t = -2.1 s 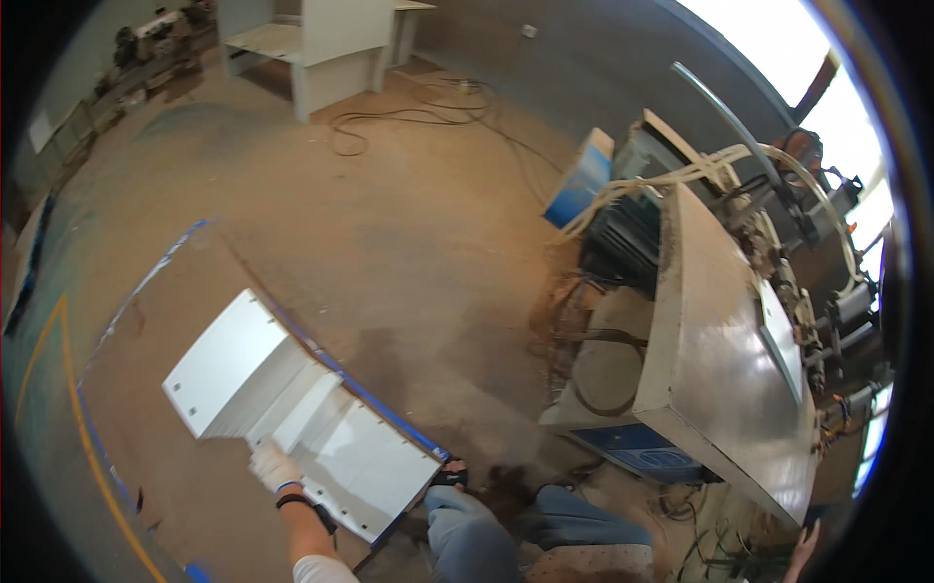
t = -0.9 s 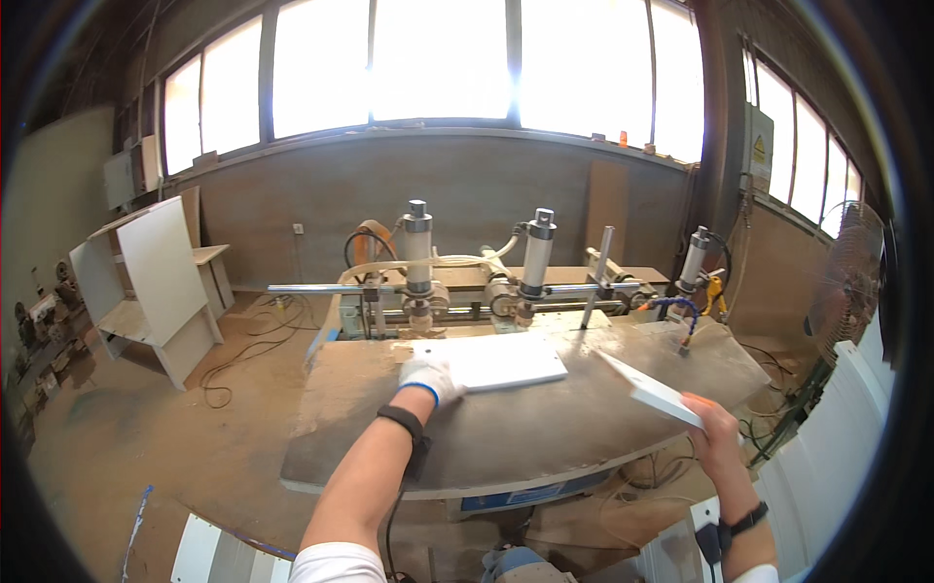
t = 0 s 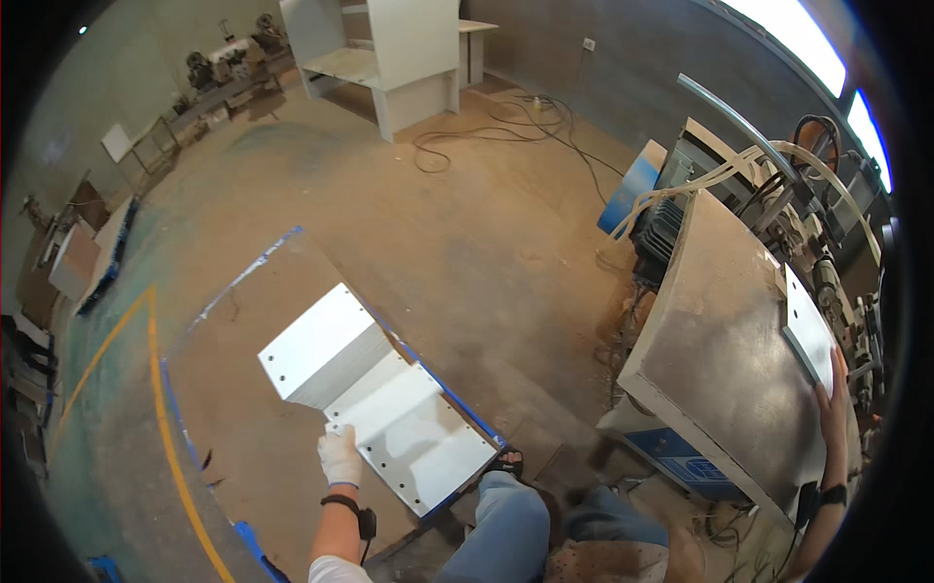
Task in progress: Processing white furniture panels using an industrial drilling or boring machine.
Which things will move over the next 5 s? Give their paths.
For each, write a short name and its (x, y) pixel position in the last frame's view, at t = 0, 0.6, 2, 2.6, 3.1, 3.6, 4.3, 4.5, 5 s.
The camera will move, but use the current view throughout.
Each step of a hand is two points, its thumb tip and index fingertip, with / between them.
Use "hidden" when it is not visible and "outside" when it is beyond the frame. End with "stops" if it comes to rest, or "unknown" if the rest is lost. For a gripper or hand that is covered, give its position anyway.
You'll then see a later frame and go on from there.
white furniture panel: (808, 329) (792, 326) (783, 351) (459, 489) (368, 392) (410, 402) stops
white furniture panel: hidden hidden (852, 365) (806, 334) (814, 341) (814, 341) (814, 368) (748, 466) (400, 435)
white furniture panel: hidden hidden hidden hidden hidden hidden hidden (828, 397) (809, 328)
left hand: (347, 446)/(350, 434) (406, 430)/(395, 402) (786, 365)/(785, 329) (378, 512)/(391, 491) (340, 426)/(340, 421) (551, 486)/(568, 451) (786, 403)/(778, 357) (671, 483)/(710, 449) (344, 469)/(350, 455)

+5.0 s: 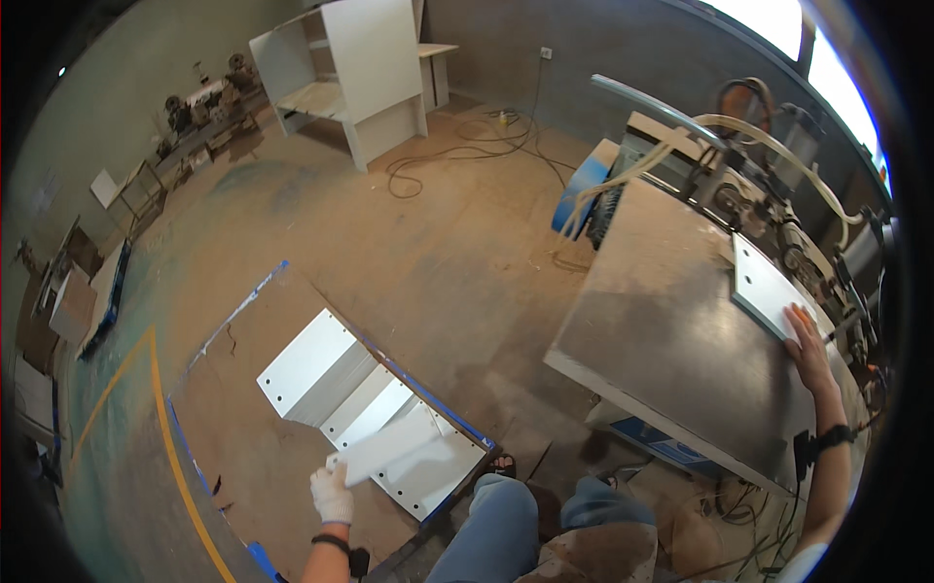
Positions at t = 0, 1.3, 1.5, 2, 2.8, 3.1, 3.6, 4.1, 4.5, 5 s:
white furniture panel: (385, 446) hidden hidden (407, 408) hidden hidden hidden hidden hidden hidden
white furniture panel: (771, 294) (773, 310) (766, 323) (418, 475) (390, 404) hidden hidden hidden hidden hidden
white furniture panel: hidden hidden (841, 435) (764, 300) (770, 305) (770, 305) (771, 314) (470, 491) (368, 419) (387, 400)
white furniture panel: hidden outside outside outside outside outside hidden (754, 307) (780, 297) (755, 300)
left hand: (338, 482)/(343, 468) (740, 314)/(725, 288) (747, 362)/(727, 322) (344, 480)/(341, 461) (417, 462)/(409, 439) (719, 468)/(734, 431) (754, 327)/(735, 297) (387, 492)/(371, 459) (339, 462)/(340, 452) (423, 472)/(418, 453)

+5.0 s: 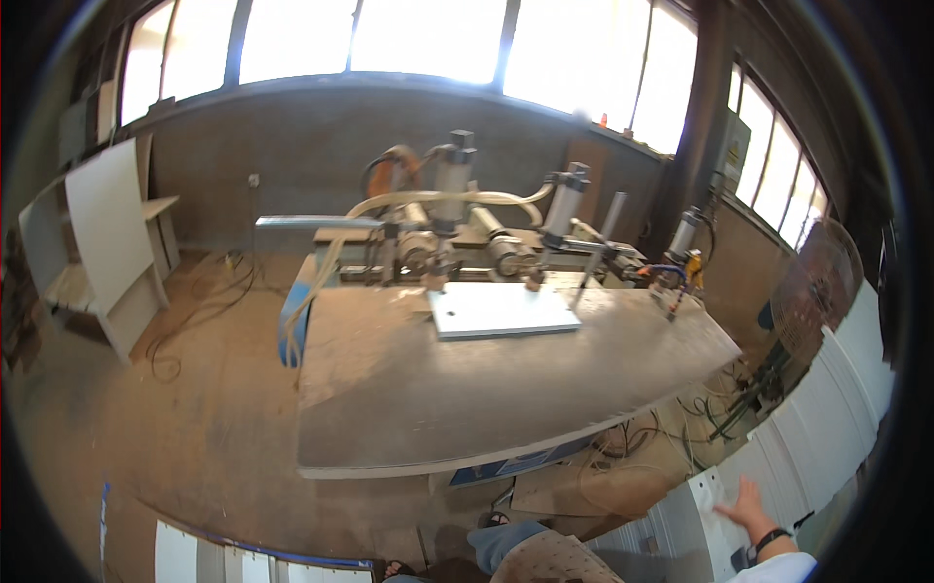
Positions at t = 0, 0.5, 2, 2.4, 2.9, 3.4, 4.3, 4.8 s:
white furniture panel: (504, 309) (469, 316) (241, 582) (275, 582) hidden hidden hidden hidden
white furniture panel: (717, 517) (723, 509) (510, 308) (510, 308) (506, 312) (487, 446) (250, 581) hidden
white furniture panel: hidden hidden hidden (707, 515) (742, 422) (561, 330) (510, 309) (510, 309)
white furniture panel: hidden hidden hidden hidden (705, 504) (705, 504) (705, 504) (697, 520)
left hand: outside (470, 352)/(451, 329) outside (405, 564)/(403, 542) (472, 338)/(453, 320) (400, 517)/(398, 482) outside (503, 453)/(516, 422)
right hand: (717, 514)/(744, 474) (694, 546)/(706, 522) (675, 341)/(671, 313) (678, 560)/(709, 526) (738, 474)/(746, 452) (573, 347)/(558, 330) (694, 369)/(695, 333) (678, 554)/(697, 526)

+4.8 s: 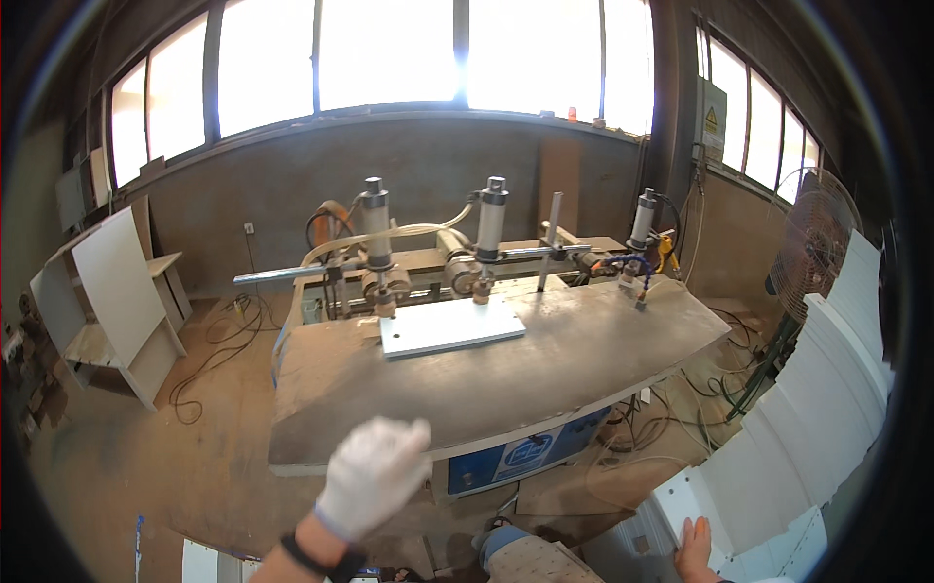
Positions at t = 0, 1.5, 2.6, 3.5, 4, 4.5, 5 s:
white furniture panel: (451, 325) outside hidden (249, 581) hidden hidden hidden
white furniture panel: (686, 517) (436, 330) (452, 332) outside outside hidden hidden
white furniture panel: hidden hidden (717, 457) (445, 325) (455, 328) stops
white furniture panel: hidden hidden (681, 498) (681, 498) (681, 498) (682, 516) (707, 399)
left hand: (421, 462)/(425, 435) outside (415, 360)/(400, 345) outside outside (356, 424)/(345, 389) (408, 358)/(395, 352)
right hand: (677, 550)/(694, 521) (504, 341)/(482, 315) (717, 507)/(728, 485) (490, 341)/(474, 327) (635, 349)/(628, 319) (681, 545)/(693, 522) (726, 439)/(725, 418)

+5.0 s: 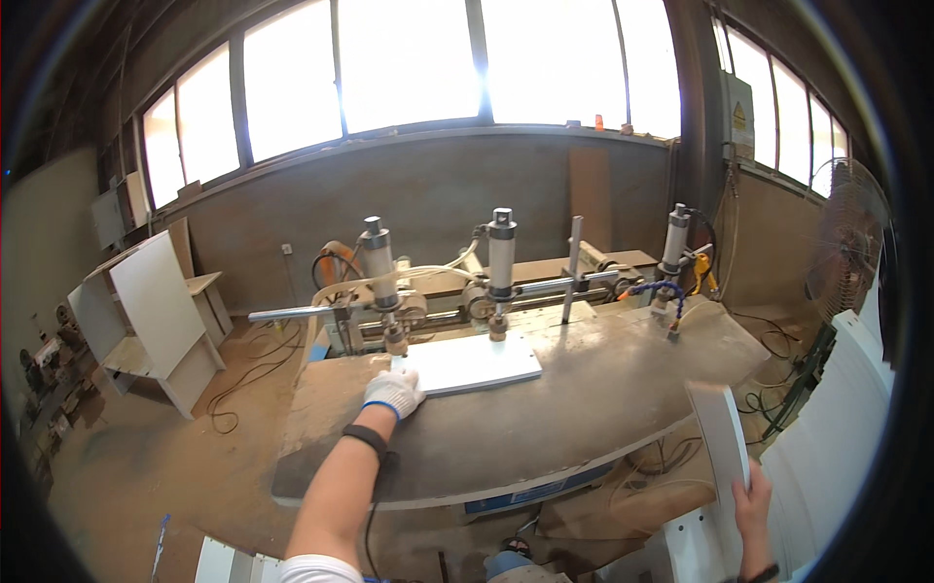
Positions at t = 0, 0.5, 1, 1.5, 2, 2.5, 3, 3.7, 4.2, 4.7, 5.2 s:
white furniture panel: (467, 363) (451, 433) outside outside hidden hidden hidden hidden hidden hidden hidden
white furniture panel: (721, 442) (497, 372) (454, 358) (470, 360) (470, 360) (459, 366) outside outside hidden hidden hidden
white furniture panel: (692, 547) (692, 547) (692, 547) (692, 547) (684, 555) (631, 380) (466, 362) (470, 360) (470, 360) (466, 368) outside
white furniture panel: hidden hidden hidden hidden hidden (683, 546) hidden hidden (695, 560) (710, 422) (474, 362)
left hand: (420, 391)/(409, 384) (422, 501)/(410, 470) outside outside (431, 439)/(426, 410) (422, 398)/(407, 385) outside outside (415, 478)/(417, 449) (436, 406)/(415, 389) outside
right hand: (740, 482)/(741, 459) (523, 381)/(503, 368) (501, 376)/(480, 358) (681, 430)/(679, 395) (687, 576)/(697, 555) (674, 411)/(664, 390) (492, 386)/(477, 366) (682, 384)/(674, 350) outside/(701, 568) (729, 474)/(732, 449) (499, 390)/(481, 371)

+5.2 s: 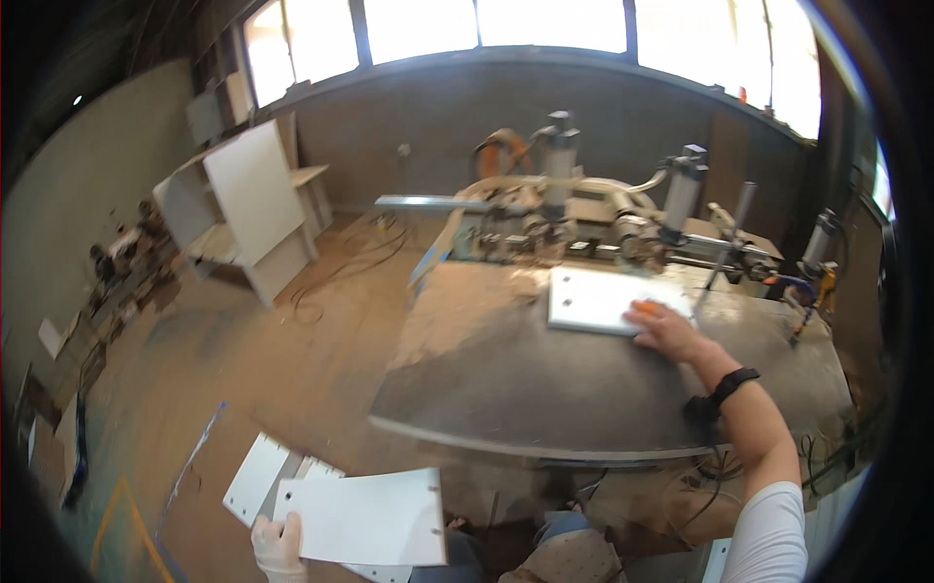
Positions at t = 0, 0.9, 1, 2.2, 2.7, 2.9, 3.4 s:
white furniture panel: (362, 517) (303, 497) (303, 497) hidden hidden hidden hidden
white furniture panel: (617, 303) (620, 296) (620, 296) (394, 509) (299, 503) (306, 496) hidden
white furniture panel: (718, 580) (718, 580) (718, 580) (619, 298) stops
left hand: (300, 536)/(295, 521) (337, 517)/(321, 500) (350, 499)/(334, 479) (335, 529)/(329, 509) (290, 545)/(286, 535) (298, 533)/(287, 527) (564, 386)/(574, 350)
right hand: (640, 341)/(628, 315) outside/(753, 567) outside (642, 334)/(630, 311) (733, 343)/(734, 311) (796, 466)/(808, 441) outside

